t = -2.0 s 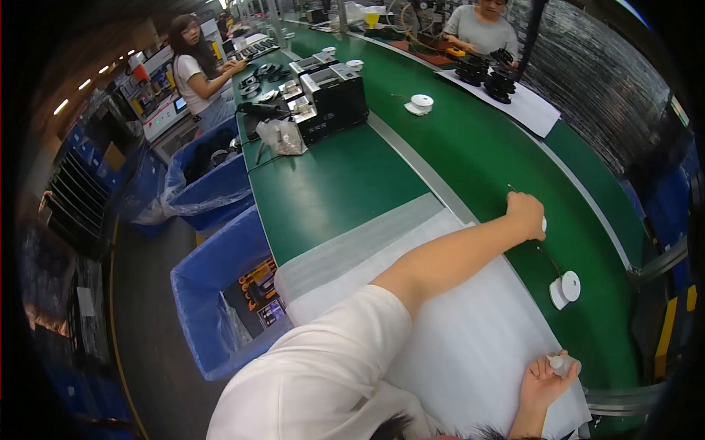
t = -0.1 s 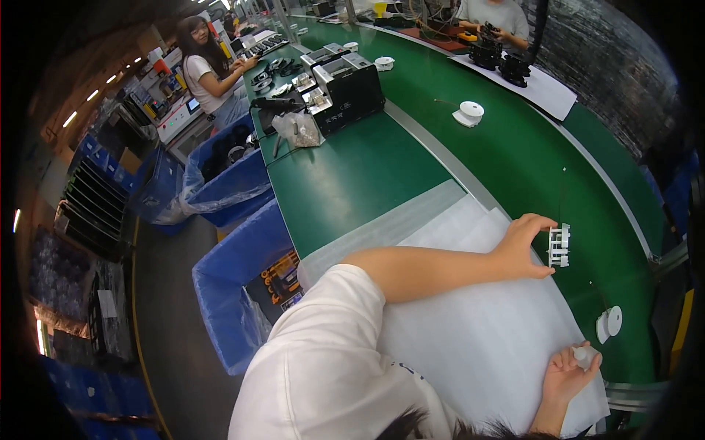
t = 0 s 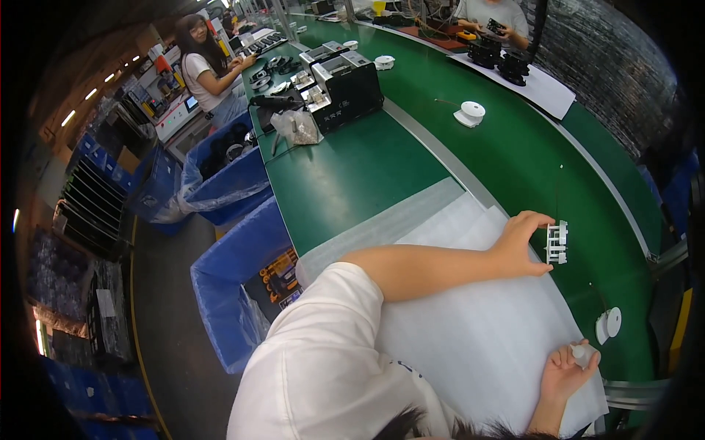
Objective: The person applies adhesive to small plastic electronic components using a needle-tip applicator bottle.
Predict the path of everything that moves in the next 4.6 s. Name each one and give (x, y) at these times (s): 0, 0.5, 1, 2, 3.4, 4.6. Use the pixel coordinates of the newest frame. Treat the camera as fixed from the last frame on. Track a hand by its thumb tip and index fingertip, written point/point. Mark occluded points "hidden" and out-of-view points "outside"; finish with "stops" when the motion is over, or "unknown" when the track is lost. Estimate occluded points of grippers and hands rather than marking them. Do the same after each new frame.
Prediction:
translucent needle-tip glue bottle: (582, 354) (583, 353) (581, 351) (587, 378) (540, 388) (534, 387)
white plastic component with wire: (556, 243) (556, 243) (555, 238) (538, 305) (524, 318) (527, 296)
left hand: (544, 268)/(550, 223) (544, 268)/(551, 224) (543, 264)/(549, 219) (529, 301)/(548, 298) (520, 326)/(540, 299) (533, 313)/(533, 284)
right hand: (596, 350)/(586, 341) (597, 350)/(586, 341) (597, 349)/(586, 339) (582, 390)/(594, 361) (516, 380)/(551, 375) (512, 377)/(543, 376)

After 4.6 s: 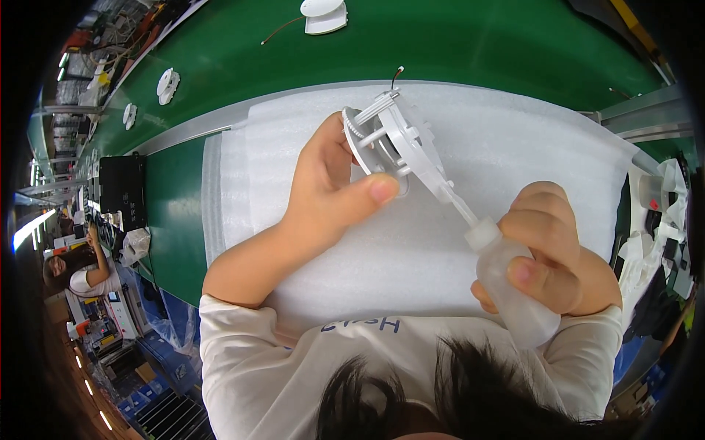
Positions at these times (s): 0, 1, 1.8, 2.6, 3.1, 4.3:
translucent needle-tip glue bottle: (512, 284) (523, 120) (535, 99) (545, 98) (539, 98) (527, 112)
white plastic component with wire: (391, 146) (380, 8) outside outside outside (177, 174)
left hand: (399, 185)/(381, 125) (342, 3)/(298, 4) (473, 26)/outside (491, 37)/outside (482, 32)/outside (185, 170)/(170, 172)
right hand: (468, 281)/(510, 272) (537, 104)/(511, 105) (556, 81)/(529, 79) (564, 84)/(535, 80) (559, 83)/(528, 79) (541, 99)/(513, 96)

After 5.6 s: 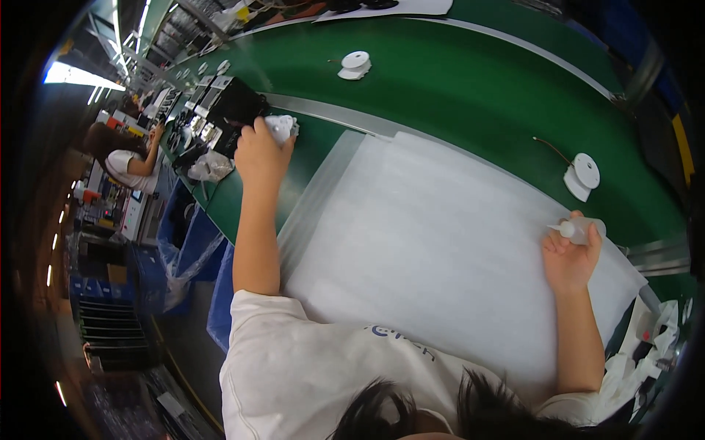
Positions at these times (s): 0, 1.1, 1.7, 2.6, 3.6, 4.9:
white plastic component with wire: (281, 129) (291, 145) (290, 143) (290, 130) (280, 127) (277, 125)
left hand: (291, 142)/(264, 120) (302, 162)/(285, 134) (302, 158)/(287, 133) (305, 135)/(271, 121) (290, 142)/(270, 123) (298, 134)/(265, 125)

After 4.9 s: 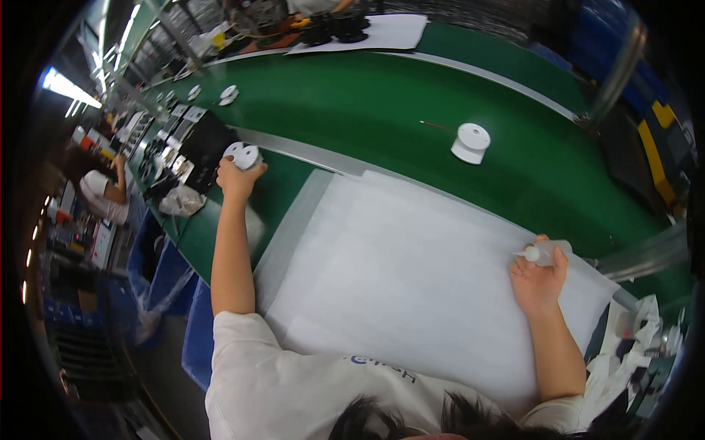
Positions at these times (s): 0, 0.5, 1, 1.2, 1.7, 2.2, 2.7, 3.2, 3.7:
white plastic component with wire: (470, 143) (488, 142) (414, 127) (252, 138) (266, 165) (265, 162) stops
left hand: (268, 167)/(235, 156) (495, 161)/(464, 125) (409, 155)/(392, 121) (271, 152)/(240, 134) (275, 179)/(251, 164) stops

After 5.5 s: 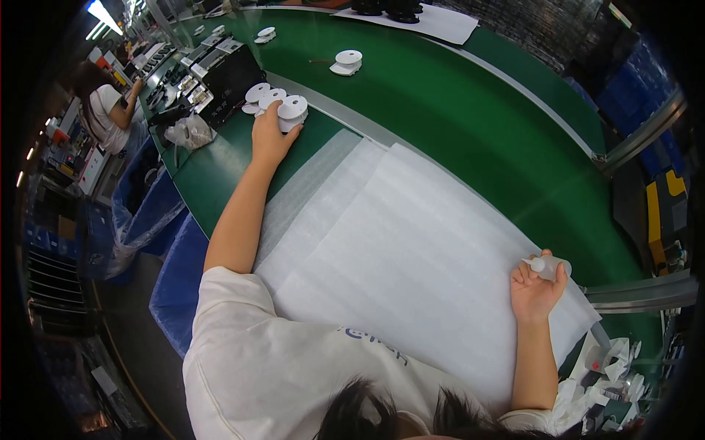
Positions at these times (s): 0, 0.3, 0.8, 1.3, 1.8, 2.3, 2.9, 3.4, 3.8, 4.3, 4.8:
white plastic component with wire: (346, 63) (346, 63) (346, 63) (346, 63) (393, 79) (381, 92) (316, 115) stops
left hand: (299, 128)/(280, 103) (301, 123)/(278, 98) (296, 127)/(274, 102) (294, 125)/(269, 102) (401, 101)/(372, 70) (366, 121)/(360, 79) (316, 140)/(298, 113) (317, 139)/(298, 112) (287, 114)/(261, 103) (250, 97)/(242, 109) (253, 95)/(243, 106)

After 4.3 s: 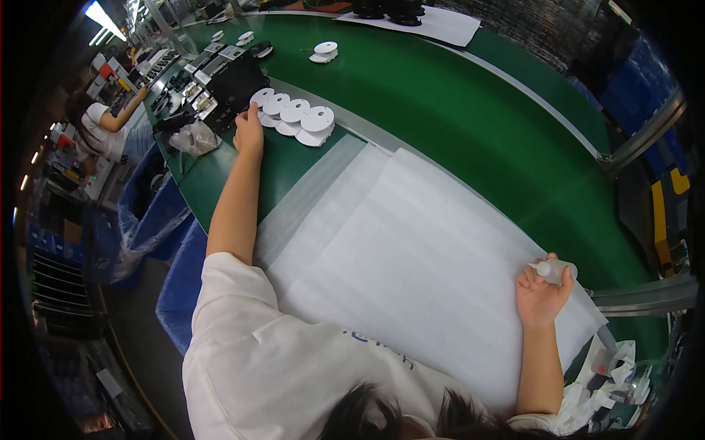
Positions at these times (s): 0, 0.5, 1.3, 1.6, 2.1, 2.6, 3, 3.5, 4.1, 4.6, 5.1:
translucent needle-tip glue bottle: (555, 272) (555, 269) (554, 265) (552, 267) (548, 263) (545, 267) (545, 267) (555, 267) (543, 354) (532, 348) (524, 355)
white plastic component with wire: (324, 52) (324, 52) (324, 52) (324, 52) (324, 52) (403, 64) (418, 67) (494, 173) (467, 270) (465, 279) (466, 277)
left hand: (254, 104)/(247, 116) (257, 101)/(248, 112) (254, 102)/(245, 111) (253, 105)/(244, 115) (292, 74)/(279, 69) (395, 69)/(368, 69) (401, 73)/(379, 66) (474, 195)/(460, 149) (469, 269)/(480, 293) (466, 284)/(477, 297) (468, 275)/(480, 293)

